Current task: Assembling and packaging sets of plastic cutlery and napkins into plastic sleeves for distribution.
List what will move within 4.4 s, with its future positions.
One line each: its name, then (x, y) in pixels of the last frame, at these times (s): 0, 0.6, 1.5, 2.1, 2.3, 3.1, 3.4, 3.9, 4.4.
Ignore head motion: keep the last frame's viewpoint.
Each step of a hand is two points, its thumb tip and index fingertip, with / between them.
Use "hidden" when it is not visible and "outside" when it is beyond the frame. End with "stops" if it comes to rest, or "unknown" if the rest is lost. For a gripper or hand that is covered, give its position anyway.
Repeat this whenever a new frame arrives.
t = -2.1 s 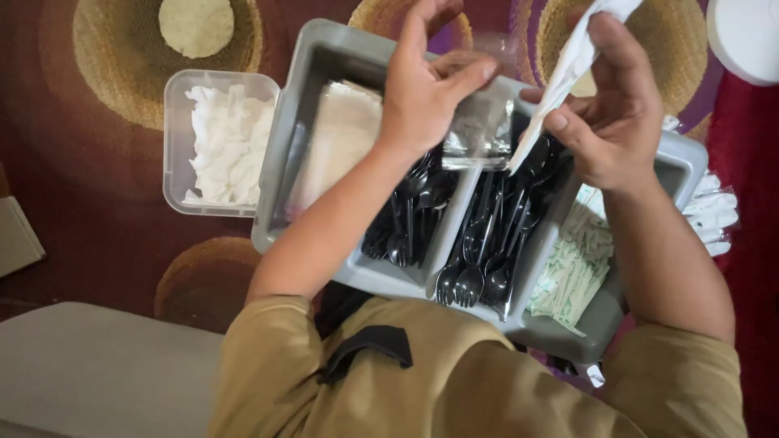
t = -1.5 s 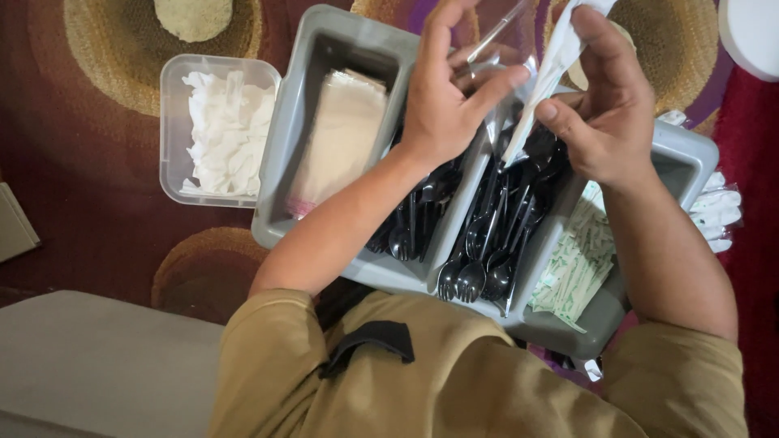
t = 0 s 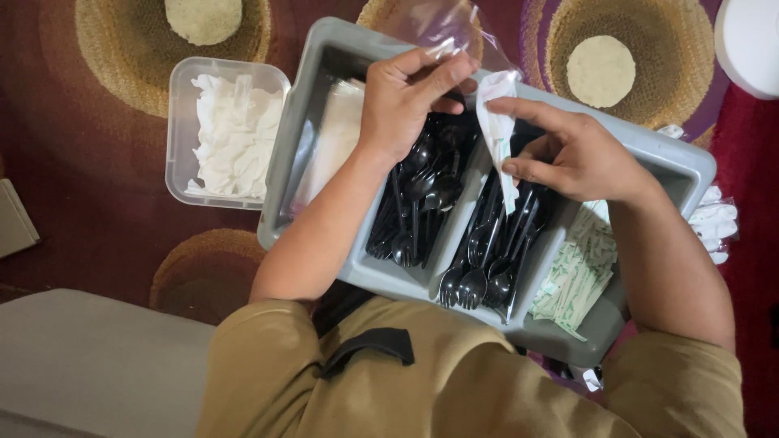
napkin-wrapped cutlery bundle: (499, 131) (498, 129) (495, 132) (492, 125) (493, 118) (459, 71) (465, 61) (458, 60) (450, 57)
clear plastic sleeve: (450, 36) (456, 38) (458, 77) (468, 76) (466, 70) (442, 53) (465, 61) (463, 70) (458, 66)
left hand: (464, 68)/(468, 58) (468, 77)/(468, 65) (474, 112)/(484, 87) (489, 131)/(495, 113) (497, 130)/(497, 115) (479, 87)/(468, 86) (497, 112)/(491, 95) (490, 99)/(485, 97) (490, 102)/(487, 99)
right hand: (506, 172)/(489, 107) (503, 162)/(490, 111) (506, 162)/(528, 58) (504, 160)/(524, 56) (506, 152)/(536, 50) (495, 142)/(491, 133) (498, 135)/(496, 136) (495, 130)/(521, 102) (492, 146)/(496, 97)

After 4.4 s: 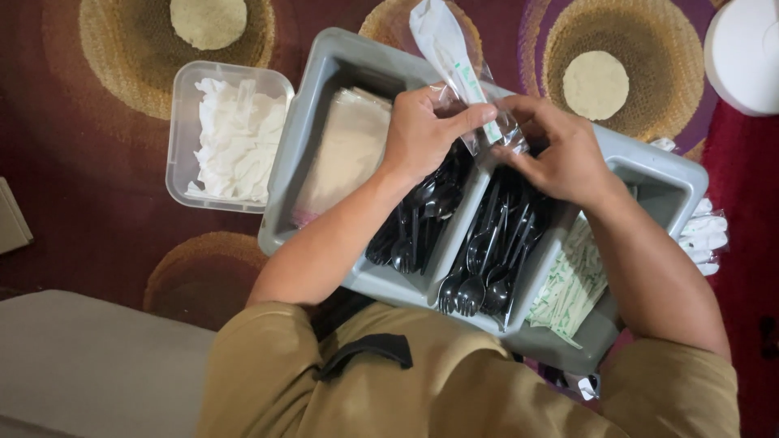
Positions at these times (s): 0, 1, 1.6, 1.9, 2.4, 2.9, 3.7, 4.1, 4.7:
napkin-wrapped cutlery bundle: (453, 66) (524, 133) (535, 161) (550, 119) (500, 98) (595, 178) (709, 275) hidden hidden
clear plastic sleeve: (460, 75) (516, 147) (524, 167) (538, 129) (494, 116) (587, 188) (701, 277) hidden hidden
left hand: (494, 110)/(490, 108) (508, 209)/(497, 200) (503, 222)/(486, 215) (493, 201)/(475, 186) (500, 175)/(485, 167) (523, 170)/(530, 109) (525, 168)/(525, 119) (520, 160)/(529, 123) (413, 137)/(412, 125)
right hand: (494, 154)/(499, 106) (584, 78)/(580, 99) (558, 95)/(557, 108) (629, 63)/(624, 65) (552, 150)/(531, 105) (753, 222)/outside (719, 278)/(750, 284) (765, 179)/(771, 169) (556, 112)/(559, 101)

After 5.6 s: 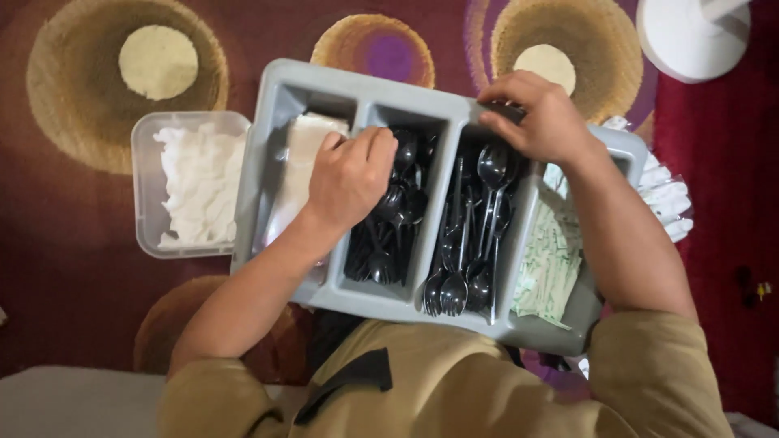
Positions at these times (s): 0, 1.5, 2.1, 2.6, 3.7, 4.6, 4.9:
black plastic fork and spoon set: (504, 111) (498, 74) (504, 85) (496, 79) (483, 83) (563, 36) (584, 33)
white paper napkin: hidden hidden (194, 127) (405, 100) (461, 135) (489, 115) (506, 104)
left hand: (383, 133)/(381, 152) (196, 144)/(195, 141) (191, 132)/(189, 141) (404, 82)/(376, 91) (459, 138)/(462, 119) (438, 119)/(438, 114) (433, 107)/(439, 130)
right hand: (483, 117)/(482, 101) (506, 114)/(504, 100) (499, 113)/(497, 114) (474, 162)/(468, 121) (493, 128)/(477, 117) (540, 85)/(540, 72) (578, 62)/(566, 60)

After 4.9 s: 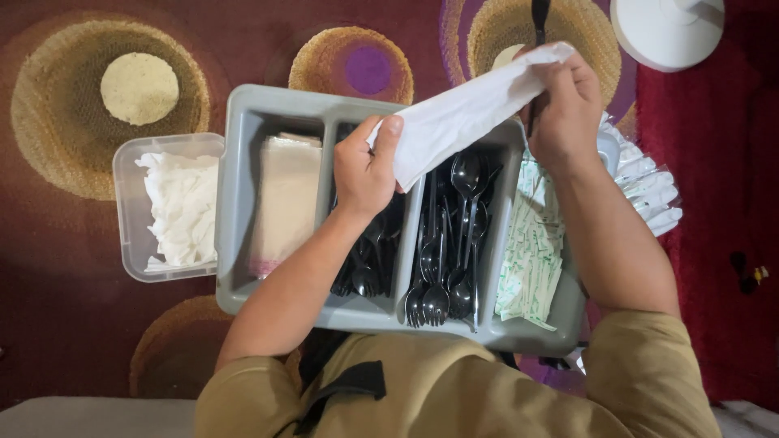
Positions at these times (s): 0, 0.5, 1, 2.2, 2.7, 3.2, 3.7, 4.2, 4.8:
black plastic fork and spoon set: (539, 39) (588, 24) (522, 49) (407, 136) (409, 138) stops
white paper napkin: (469, 113) (475, 111) (470, 143) (391, 94) (396, 104) (392, 113) (395, 117) stops
left hand: (395, 122)/(406, 142) (386, 149)/(387, 172) (489, 127)/(487, 105) (395, 101)/(381, 83) (398, 103)/(382, 92) (395, 109)/(380, 95) (389, 109)/(374, 59) (388, 106)/(374, 57) (390, 110)/(372, 50)
right hand: (537, 67)/(525, 67) (564, 46)/(550, 48) (516, 86)/(505, 95) (413, 172)/(425, 165) (427, 164)/(421, 127) (421, 158)/(429, 131) (419, 173)/(427, 130) (420, 175)/(426, 147) (424, 175)/(423, 140)

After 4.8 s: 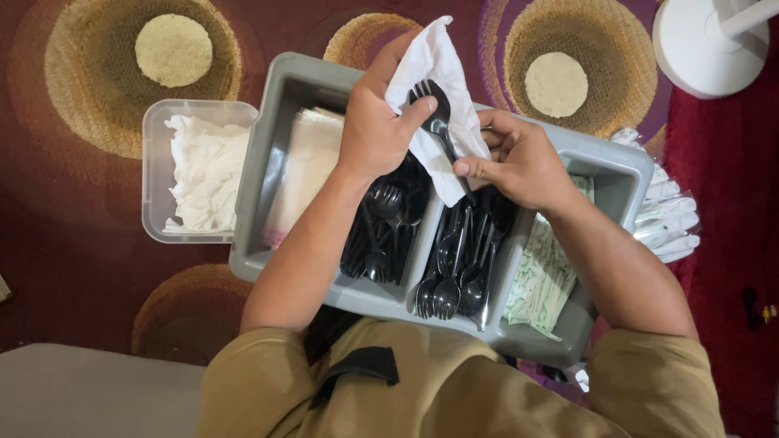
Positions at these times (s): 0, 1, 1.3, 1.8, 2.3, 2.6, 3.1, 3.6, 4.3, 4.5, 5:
black plastic fork and spoon set: (443, 134) (472, 142) (472, 138) (472, 135) (465, 132) (463, 133) (459, 134) (454, 136) (456, 137) (454, 142) (475, 116)
white paper napkin: (438, 109) (472, 117) (473, 113) (471, 109) (465, 111) (467, 116) (462, 120) (457, 122) (451, 127) (448, 132) (474, 104)
left hand: (431, 98)/(424, 35) (481, 147)/(482, 93) (480, 135)/(489, 100) (475, 141)/(481, 108) (447, 97)/(436, 83) (456, 103)/(454, 94) (446, 102)/(439, 69) (444, 105)/(424, 72) (454, 106)/(446, 71) (443, 97)/(435, 70) (463, 116)/(447, 78)
right hand: (456, 169)/(458, 134) (474, 151)/(480, 111) (474, 154)/(507, 65) (473, 151)/(480, 90) (458, 148)/(463, 99) (457, 148)/(461, 100) (458, 154)/(462, 103) (456, 159)/(470, 95) (458, 158)/(456, 111) (452, 158)/(446, 114) (469, 144)/(475, 91)

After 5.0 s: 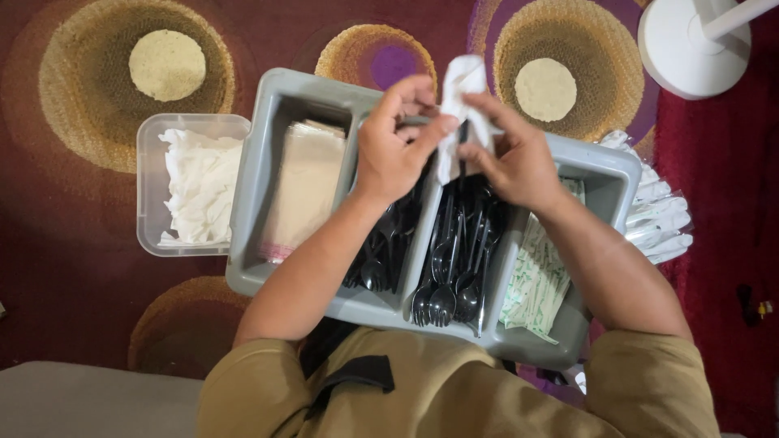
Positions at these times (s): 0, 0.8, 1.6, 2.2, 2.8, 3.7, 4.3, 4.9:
black plastic fork and spoon set: (464, 124) (486, 102) (496, 95) (504, 89) (504, 89) (520, 93) (527, 81) hidden
white paper napkin: (463, 112) (486, 94) (497, 87) (505, 82) (510, 78) (527, 83) (533, 71) hidden
left hand: (452, 124)/(435, 88) (468, 143)/(470, 136) (490, 156)/(469, 149) (480, 140)/(476, 144) (464, 130)/(463, 144) (467, 142)/(467, 141) (475, 146)/(474, 153) (502, 167)/(501, 169)
right hand: (460, 151)/(463, 99) (473, 135)/(492, 73) (478, 121)/(505, 64) (486, 113)/(518, 59) (482, 119)/(526, 54) (489, 134)/(547, 66) (493, 118)/(558, 56) (598, 93)/(628, 92)

